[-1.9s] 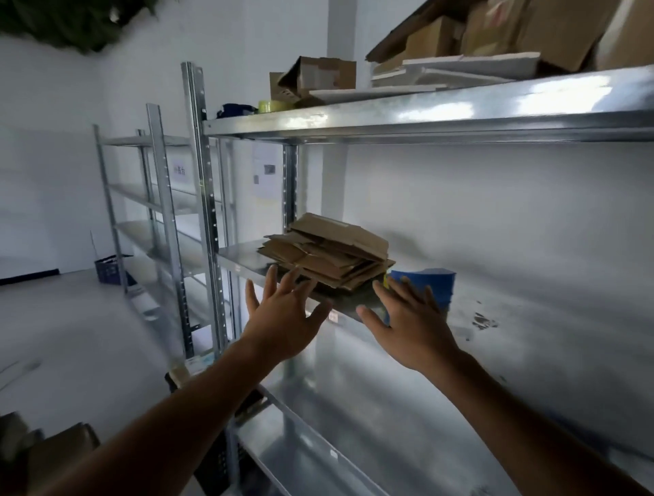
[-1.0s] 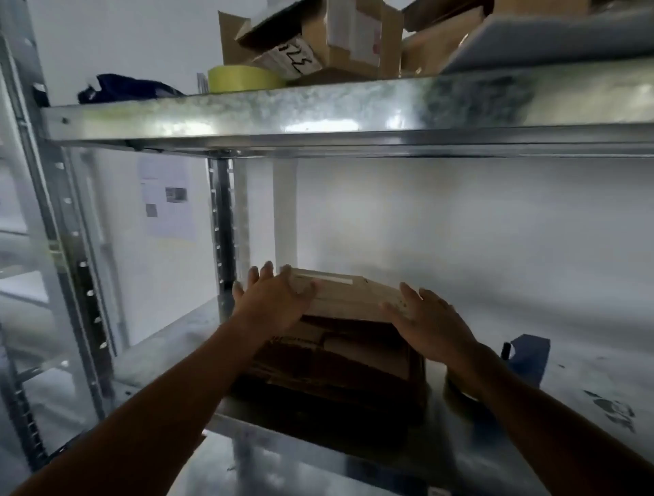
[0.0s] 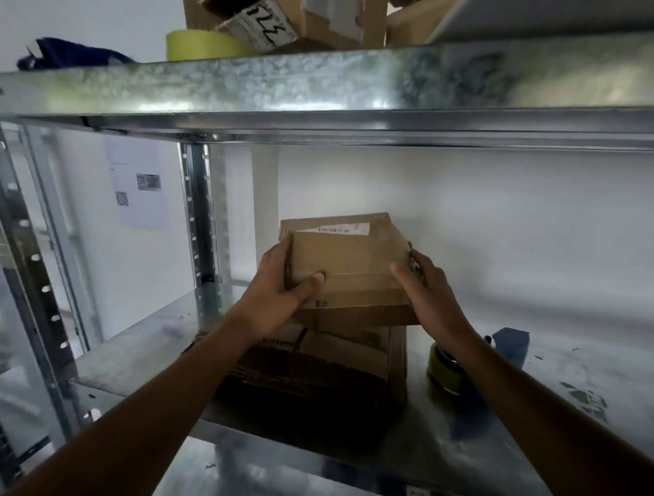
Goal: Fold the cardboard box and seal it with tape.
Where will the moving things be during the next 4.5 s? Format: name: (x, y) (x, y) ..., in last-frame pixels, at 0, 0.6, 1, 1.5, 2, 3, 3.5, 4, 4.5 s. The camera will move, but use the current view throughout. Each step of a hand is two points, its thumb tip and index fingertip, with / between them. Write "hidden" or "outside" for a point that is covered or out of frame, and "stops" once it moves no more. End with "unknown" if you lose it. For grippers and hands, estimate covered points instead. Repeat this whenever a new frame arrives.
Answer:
small cardboard box with white label: (349, 271) (469, 315) (572, 346) outside outside outside outside outside outside
left hand: (325, 275)/(292, 229) (427, 353)/(373, 263) (515, 331)/(474, 285) outside/(629, 280) outside outside/(623, 342) (645, 348)/(604, 336) (611, 376)/(585, 364) (607, 381)/(557, 317)
right hand: (392, 260)/(395, 247) (533, 371)/(548, 276) outside outside outside outside outside outside outside

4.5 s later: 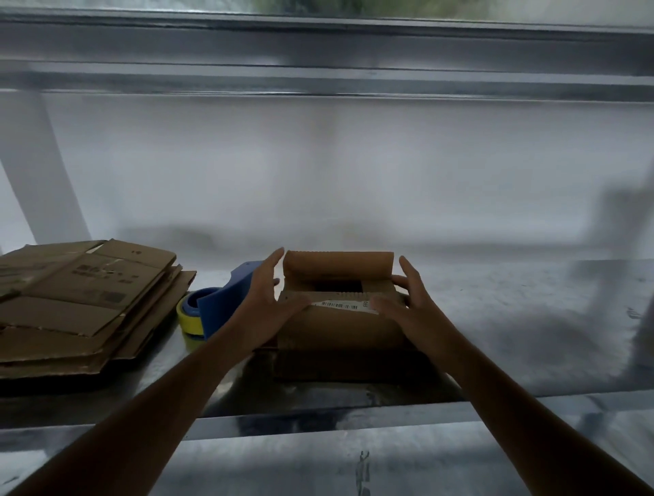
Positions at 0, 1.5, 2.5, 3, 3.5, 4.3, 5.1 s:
small cardboard box with white label: (339, 319) (287, 320) stops
blue tape dispenser with yellow roll: (219, 305) (240, 307) (252, 245) (291, 270) (293, 276) (308, 272) (308, 283)
left hand: (307, 293)/(282, 248) (255, 294)/(236, 273) (237, 246)/(249, 219) (287, 273)/(305, 248) (291, 295)/(305, 246) (291, 293)/(313, 275) (293, 292)/(308, 242)
right hand: (372, 297)/(399, 256) (307, 296)/(314, 276) (311, 288)/(312, 266) (328, 264)/(328, 245) (335, 265)/(333, 266) (354, 256)/(335, 244) (350, 269)/(335, 265)

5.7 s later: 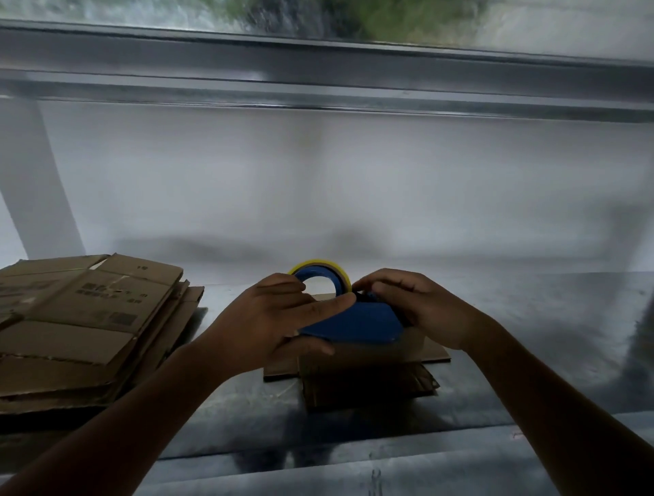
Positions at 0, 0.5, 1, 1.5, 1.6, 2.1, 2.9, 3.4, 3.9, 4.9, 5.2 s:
blue tape dispenser with yellow roll: (342, 310) (344, 310) (348, 329) (347, 330) (346, 329) (342, 328) (348, 344) (348, 326) (350, 289) (341, 281) (344, 288)
left hand: (331, 335)/(345, 284) (328, 312)/(344, 281) (343, 347)/(345, 304) (341, 346)/(341, 304) (340, 345)/(341, 304) (335, 347)/(338, 307) (345, 368)/(348, 323) (347, 347)/(347, 304) (337, 297)/(338, 262) (337, 259)/(347, 246) (341, 298)/(341, 279)
right hand: (373, 281)/(356, 288) (368, 282)/(359, 292) (383, 305)/(369, 302) (382, 305)/(369, 294) (382, 309)/(374, 300) (380, 308)/(366, 296) (369, 317)/(373, 314) (382, 296)/(380, 307) (406, 264)/(403, 272) (393, 265)/(390, 274) (393, 274)/(390, 283)

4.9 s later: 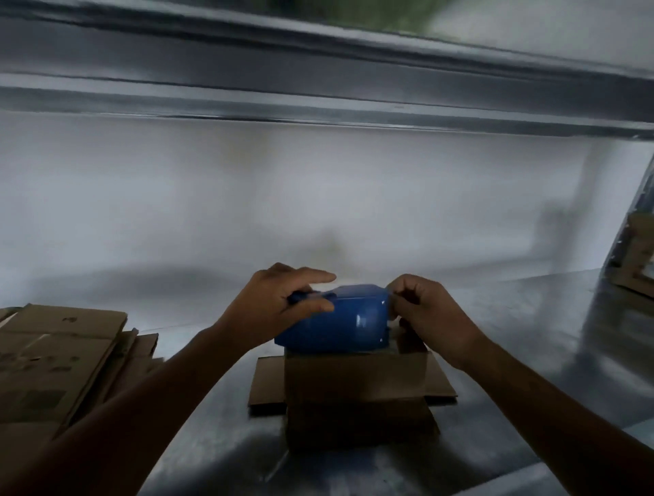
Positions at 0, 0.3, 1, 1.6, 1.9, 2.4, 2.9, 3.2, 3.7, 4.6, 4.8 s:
blue tape dispenser with yellow roll: (335, 320) (339, 328) (350, 327) (351, 304) (321, 299) (318, 293) (311, 284) (312, 292) (301, 303) (292, 318) (288, 317)
left hand: (333, 298)/(335, 277) (339, 343)/(331, 315) (344, 356)/(349, 307) (345, 318)/(348, 288) (321, 305)/(322, 281) (331, 271)/(327, 264) (315, 275)/(325, 251) (314, 282)/(328, 257) (321, 278)/(311, 267) (315, 286)/(306, 286) (304, 287)/(308, 289)
right hand: (386, 293)/(384, 303) (387, 303)/(385, 313) (394, 303)/(383, 302) (394, 291)/(392, 298) (423, 301)/(421, 311) (429, 309)/(424, 311) (439, 286)/(434, 296) (437, 294)/(439, 303) (423, 307)/(425, 315) (416, 328)/(414, 335) (416, 326)/(415, 334)

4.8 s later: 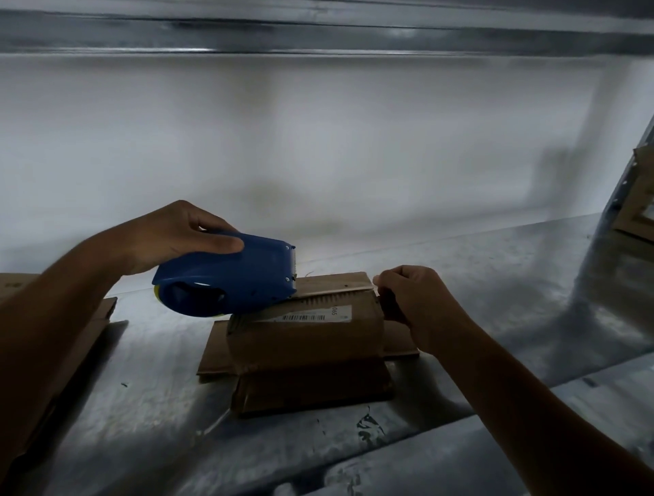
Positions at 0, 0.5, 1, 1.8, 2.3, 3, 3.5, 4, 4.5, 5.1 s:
blue tape dispenser with yellow roll: (227, 275) (228, 275) (226, 276) (231, 276) (224, 278) (172, 278) (151, 285) (171, 266) (172, 270) (159, 279)
left hand: (242, 243)/(251, 245) (240, 242)/(253, 243) (238, 244)/(251, 244) (246, 242)/(253, 246) (231, 232)/(236, 241) (179, 235)/(189, 239) (144, 246)/(170, 241) (161, 225)/(186, 222) (157, 222)/(185, 224) (151, 218)/(175, 239)
right hand: (376, 280)/(374, 288) (376, 285)/(378, 286) (375, 289)/(375, 274) (288, 339)/(298, 271) (291, 337)/(291, 273) (295, 336)/(289, 281) (290, 332)/(284, 274) (295, 291)/(295, 287) (314, 288)/(298, 272) (271, 342)/(255, 282)

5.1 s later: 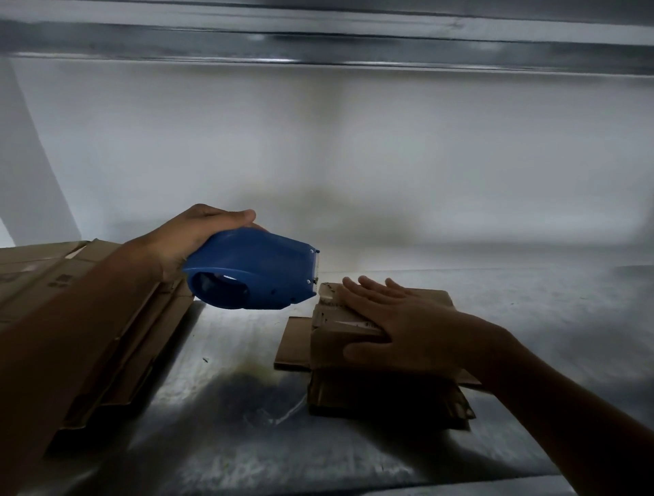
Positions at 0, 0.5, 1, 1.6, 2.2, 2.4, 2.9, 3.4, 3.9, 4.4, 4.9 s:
small cardboard box with white label: (383, 350) (383, 350) (383, 350) (383, 350) (383, 350) (383, 350) (383, 350) (383, 350) (383, 350) (387, 339) (378, 333)
blue tape dispenser with yellow roll: (252, 270) (244, 283) (257, 297) (259, 290) (253, 306) (253, 281) (253, 263) (267, 280) (273, 278) (294, 260) (303, 240)
left hand: (256, 213)/(268, 234) (256, 244)/(255, 251) (274, 263)/(276, 265) (289, 259)/(283, 263) (283, 270)/(282, 274) (277, 249)/(279, 247) (263, 240)/(253, 231) (280, 265)/(266, 241) (284, 259)/(270, 240) (305, 240)/(289, 226) (306, 215)/(292, 200)
right hand: (346, 347)/(333, 285) (344, 346)/(330, 290) (347, 356)/(328, 293) (347, 355)/(328, 295) (347, 358)/(326, 295) (348, 357)/(325, 289) (336, 345)/(309, 283) (322, 342)/(303, 302) (333, 341)/(321, 263) (410, 339)/(420, 287) (400, 335)/(382, 277)

